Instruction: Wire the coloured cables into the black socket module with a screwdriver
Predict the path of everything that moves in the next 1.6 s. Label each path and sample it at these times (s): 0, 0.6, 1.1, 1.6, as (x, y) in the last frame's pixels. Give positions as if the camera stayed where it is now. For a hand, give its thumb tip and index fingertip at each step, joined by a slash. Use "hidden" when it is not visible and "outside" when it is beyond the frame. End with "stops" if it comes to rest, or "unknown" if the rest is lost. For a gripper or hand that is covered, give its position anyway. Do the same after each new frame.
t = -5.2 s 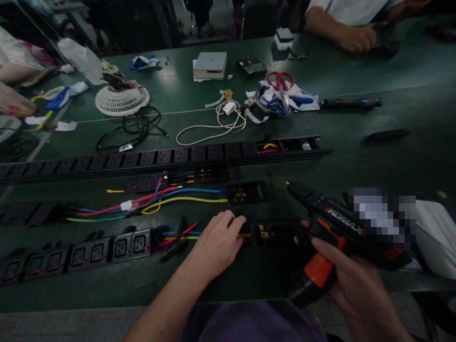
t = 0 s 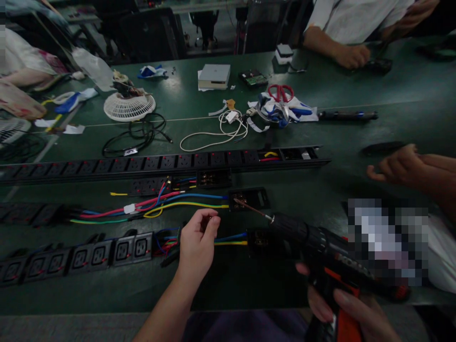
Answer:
black and orange cordless screwdriver: (335, 256) (332, 261) (330, 268) (334, 283)
left hand: (218, 216)/(218, 215) (222, 222)/(224, 214) (220, 221)/(226, 216) (220, 226)/(227, 223)
right hand: (330, 288)/(308, 262) (333, 300)/(306, 284) (325, 295)/(288, 268) (329, 328)/(289, 293)

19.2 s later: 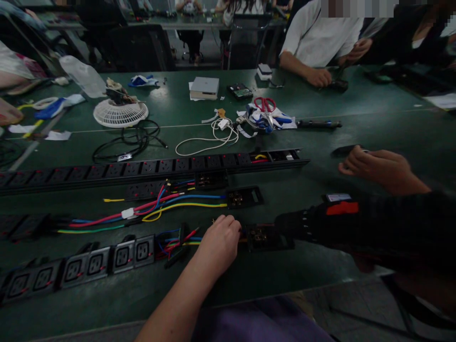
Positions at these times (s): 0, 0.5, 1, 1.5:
black and orange cordless screwdriver: (360, 226) (436, 269) (394, 301) (391, 306)
left hand: (238, 231)/(239, 235) (210, 227)/(218, 218) (231, 225)/(234, 229) (255, 233)/(264, 230)
right hand: (369, 157)/(347, 155) (362, 162)/(342, 166) (362, 160)/(345, 153) (366, 169)/(340, 159)

